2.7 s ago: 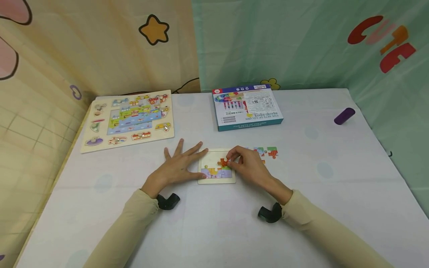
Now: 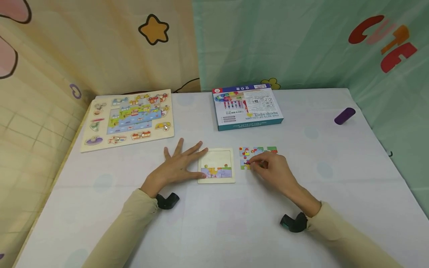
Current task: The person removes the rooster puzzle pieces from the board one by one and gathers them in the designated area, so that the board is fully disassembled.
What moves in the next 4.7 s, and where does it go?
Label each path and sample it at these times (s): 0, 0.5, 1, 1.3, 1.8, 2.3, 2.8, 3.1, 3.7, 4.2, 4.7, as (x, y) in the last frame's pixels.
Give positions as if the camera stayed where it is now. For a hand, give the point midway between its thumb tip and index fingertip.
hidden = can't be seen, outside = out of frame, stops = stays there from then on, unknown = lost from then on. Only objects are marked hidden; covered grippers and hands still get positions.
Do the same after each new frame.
purple and pink corner puzzle piece: (205, 172) (205, 172) (205, 172) (205, 172) (206, 172) (206, 172) (206, 173) (215, 174) (242, 179) (247, 181) (247, 180)
right hand: (250, 165) (211, 172) (208, 172) (209, 171) (209, 172) (209, 170) (208, 171) (219, 172) (246, 177) (251, 179) (252, 178)

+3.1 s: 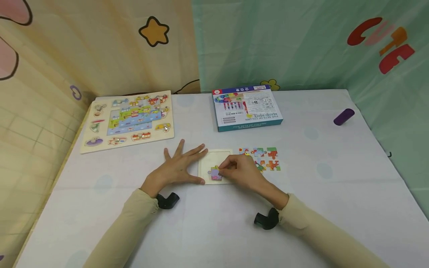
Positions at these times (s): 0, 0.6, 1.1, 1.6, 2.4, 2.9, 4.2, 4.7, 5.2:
purple and pink corner puzzle piece: (215, 174) (242, 179) (247, 181) stops
yellow and purple puzzle piece: (214, 173) (214, 173) (214, 173) (214, 173) (214, 173) (214, 173) (214, 174) (223, 174) (257, 178)
right hand: (219, 172) (245, 177) (251, 180) (252, 179) (238, 174) (218, 172) (218, 174) (228, 174) (263, 180)

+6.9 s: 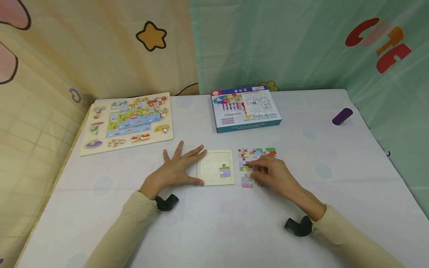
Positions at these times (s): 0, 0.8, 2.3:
right hand: (249, 172) (223, 172) unknown

